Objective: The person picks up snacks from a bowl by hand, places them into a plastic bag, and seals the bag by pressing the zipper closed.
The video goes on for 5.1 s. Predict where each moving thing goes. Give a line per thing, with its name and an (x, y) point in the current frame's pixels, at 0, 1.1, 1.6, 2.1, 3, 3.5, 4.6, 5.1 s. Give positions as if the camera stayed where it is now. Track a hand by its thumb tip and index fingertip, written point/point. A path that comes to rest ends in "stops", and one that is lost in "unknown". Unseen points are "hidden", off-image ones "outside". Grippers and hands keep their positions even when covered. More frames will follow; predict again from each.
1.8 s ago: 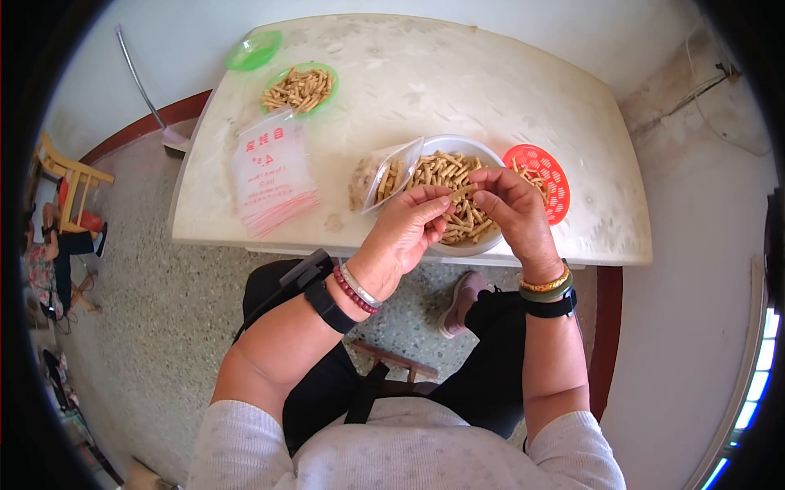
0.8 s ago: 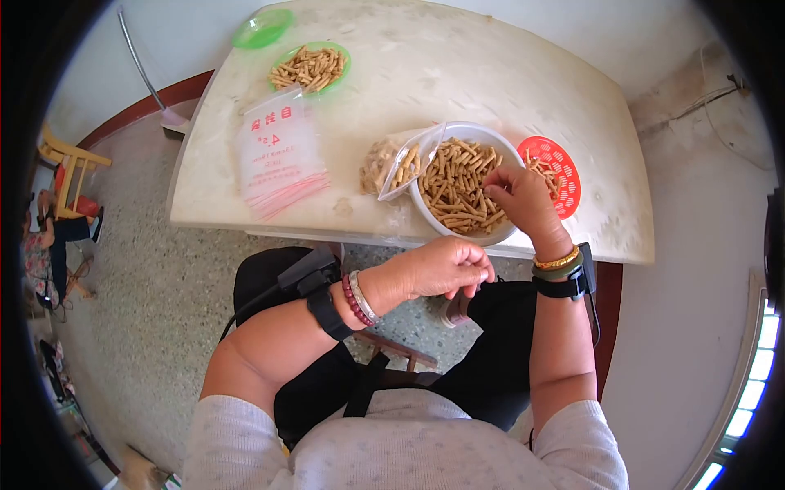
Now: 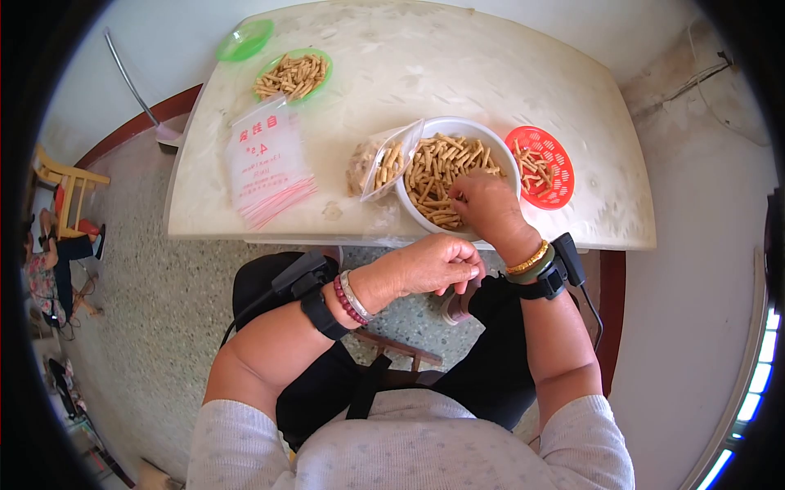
tan snack stick: hidden (454, 178) (457, 183) (451, 162) hidden hidden hidden hidden
left hand: (478, 272)/(478, 279) (439, 176)/(443, 176) (437, 174)/(447, 180) (447, 194)/(459, 204) (460, 275)/(462, 276) (460, 247)/(462, 250) (450, 184)/(453, 192) (442, 179)/(461, 198)
right hand: (457, 202)/(458, 196) (481, 181)/(485, 165) (466, 189)/(462, 165) (467, 165)/(463, 153) (483, 182)/(481, 175) (459, 209)/(471, 204) (472, 194)/(477, 186) (456, 198)/(455, 194)

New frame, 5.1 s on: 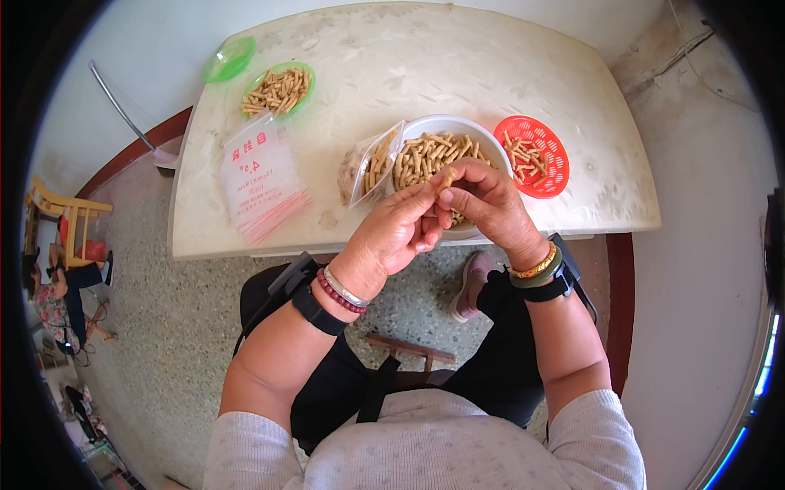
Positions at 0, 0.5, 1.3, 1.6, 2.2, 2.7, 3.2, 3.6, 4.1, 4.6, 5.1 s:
clear zip bag with snack sticks: (368, 168) (368, 168) (368, 168) (368, 168) (368, 168) (377, 166) (361, 153) (376, 156) (375, 162) (374, 164) (392, 137)
left hand: (426, 179)/(447, 196) (423, 173)/(435, 181) (422, 185)/(425, 179) (420, 182)/(425, 180) (428, 213)/(436, 210) (370, 200)/(335, 171) (341, 146)/(345, 133) (360, 151)/(361, 138) (367, 153)/(353, 147) (360, 154)/(357, 149) (398, 161)/(398, 136)
right hand: (442, 196)/(441, 192) (446, 193)/(449, 186) (450, 181)/(454, 181) (448, 186)/(448, 177) (382, 158)/(378, 145) (394, 133)/(411, 125) (382, 103)/(382, 107) (416, 105)/(414, 95) (431, 185)/(428, 182) (430, 186)/(425, 178) (454, 159)/(455, 156)

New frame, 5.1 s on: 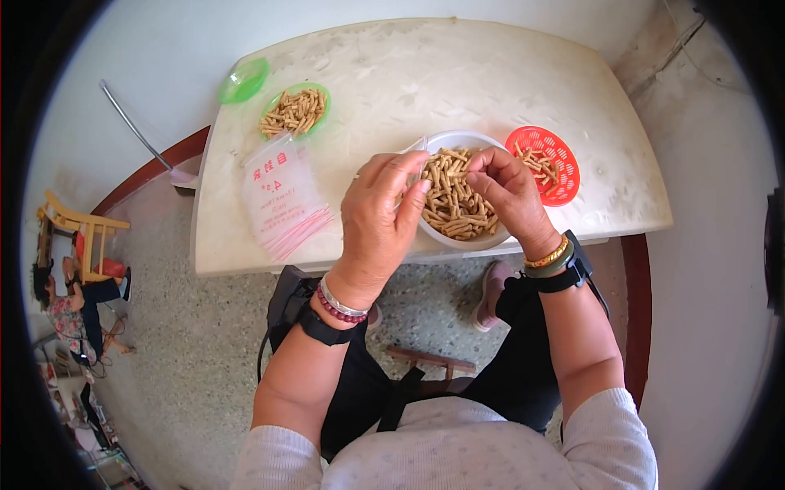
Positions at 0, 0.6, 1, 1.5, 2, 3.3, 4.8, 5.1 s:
clear zip bag with snack sticks: (407, 165) (407, 165) (407, 165) (394, 175) (398, 170) (388, 183) stops
tan snack stick: (459, 175) (468, 178) (464, 176) (401, 168) hidden hidden hidden hidden
tan snack stick: hidden hidden hidden hidden hidden (470, 172) (472, 166) (422, 162)
left hand: (419, 179)/(418, 156) (450, 183)/(442, 180) (437, 176)/(427, 162) (379, 175)/(370, 172) (388, 166)/(381, 158) (459, 213)/(458, 207) (455, 204)/(458, 199) (383, 184)/(368, 169)
right hand: (469, 174)/(470, 171) (487, 182)/(485, 168) (483, 176)/(481, 169) (420, 164)/(424, 157) (500, 143)/(499, 134) (477, 161)/(482, 162) (476, 177)/(476, 175) (439, 172)/(440, 160)

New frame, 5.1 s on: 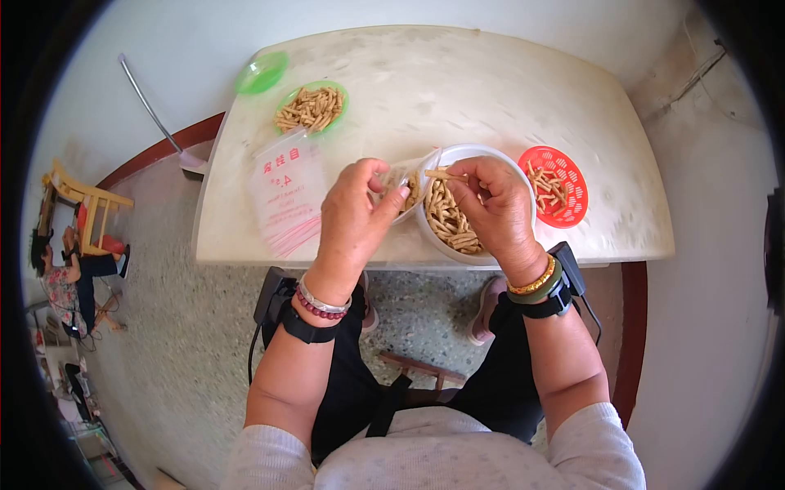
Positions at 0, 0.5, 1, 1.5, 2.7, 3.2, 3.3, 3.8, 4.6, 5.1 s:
clear zip bag with snack sticks: (405, 190) (401, 187) (419, 170) (419, 170) (401, 189) (408, 188) (408, 187) (402, 188) (406, 174) (406, 174)
left hand: (396, 192)/(383, 175) (385, 180)/(381, 178) (429, 181)/(420, 168) (419, 172)/(417, 170) (390, 186)/(384, 181) (395, 175)/(392, 160) (395, 176)/(392, 160) (388, 176)/(387, 160) (443, 193)/(437, 193) (438, 200)/(435, 185)
right hand: (454, 185)/(456, 174) (427, 168)/(424, 155) (451, 199)/(451, 155) (462, 200)/(471, 169) (436, 169)/(438, 155) (469, 194)/(468, 194) (465, 197)/(465, 195) (473, 190)/(473, 187) (477, 205)/(476, 186) (476, 194)/(477, 188)

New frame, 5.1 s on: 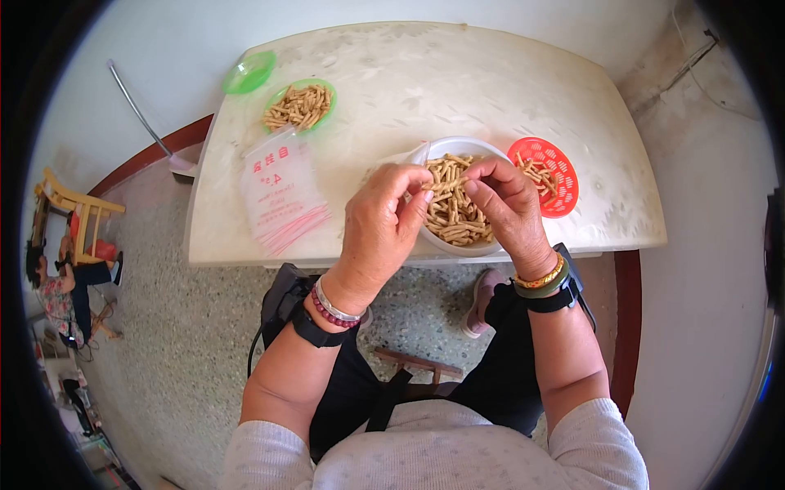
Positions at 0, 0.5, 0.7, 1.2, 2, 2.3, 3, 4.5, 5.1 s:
clear zip bag with snack sticks: (395, 164) (393, 183) stops
tan snack stick: (449, 185) (397, 173) hidden hidden hidden hidden hidden hidden hidden
pale snack stick: hidden hidden hidden hidden (468, 190) (463, 188) (519, 163) (552, 167) hidden
left hand: (427, 192)/(424, 177) (381, 178)/(373, 177) (381, 178)/(374, 177) (429, 200)/(425, 186) (420, 195)/(420, 183) (436, 198)/(446, 183) (479, 233)/(492, 225) (469, 233)/(472, 223) (486, 274)/(474, 273)
right hand: (465, 185)/(466, 179) (419, 173)/(422, 164) (434, 153)/(433, 143) (489, 194)/(487, 194) (478, 194)/(474, 186) (475, 195)/(470, 188) (528, 172)/(520, 163) (566, 169)/(564, 164) (516, 180)/(514, 174)

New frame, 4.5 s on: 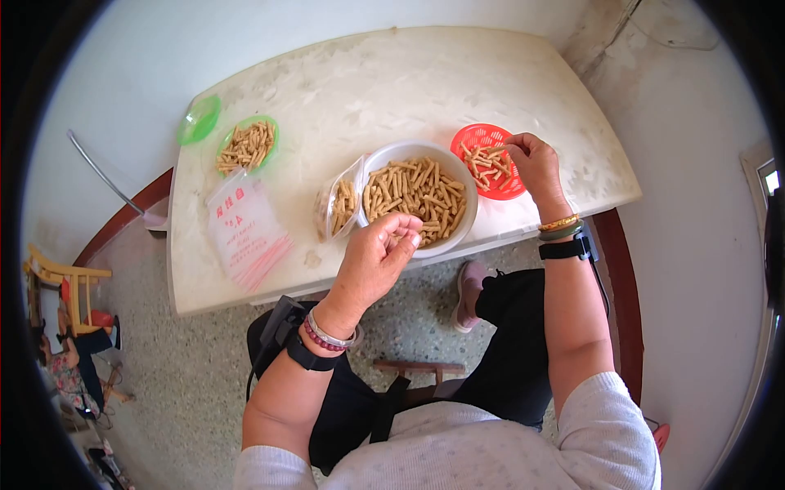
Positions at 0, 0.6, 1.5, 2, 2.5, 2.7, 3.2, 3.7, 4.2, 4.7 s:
clear zip bag with snack sticks: (339, 203) (339, 203) (339, 203) (339, 203) (339, 203) (339, 203) (339, 203) (339, 203) (334, 203) (316, 194)
tan snack stick: hidden hidden (416, 188) (414, 207) (415, 202) (418, 202) (407, 207) (397, 182) hidden hidden
left hand: (415, 235)/(418, 225) (440, 271)/(430, 272) (401, 214)/(405, 211) (406, 216)/(408, 218) (397, 211)/(401, 209) (395, 210)/(404, 212) (403, 217)/(399, 216) (330, 202)/(319, 194) (317, 203)/(313, 194) (355, 213)/(353, 200)
right hand: (510, 148)/(508, 143) (456, 171)/(453, 166) (427, 174)/(417, 173) (421, 199)/(415, 194) (427, 190)/(419, 189) (430, 189)/(420, 186) (427, 195)/(418, 185) (410, 175)/(407, 171) (370, 175)/(363, 161) (409, 230)/(405, 229)

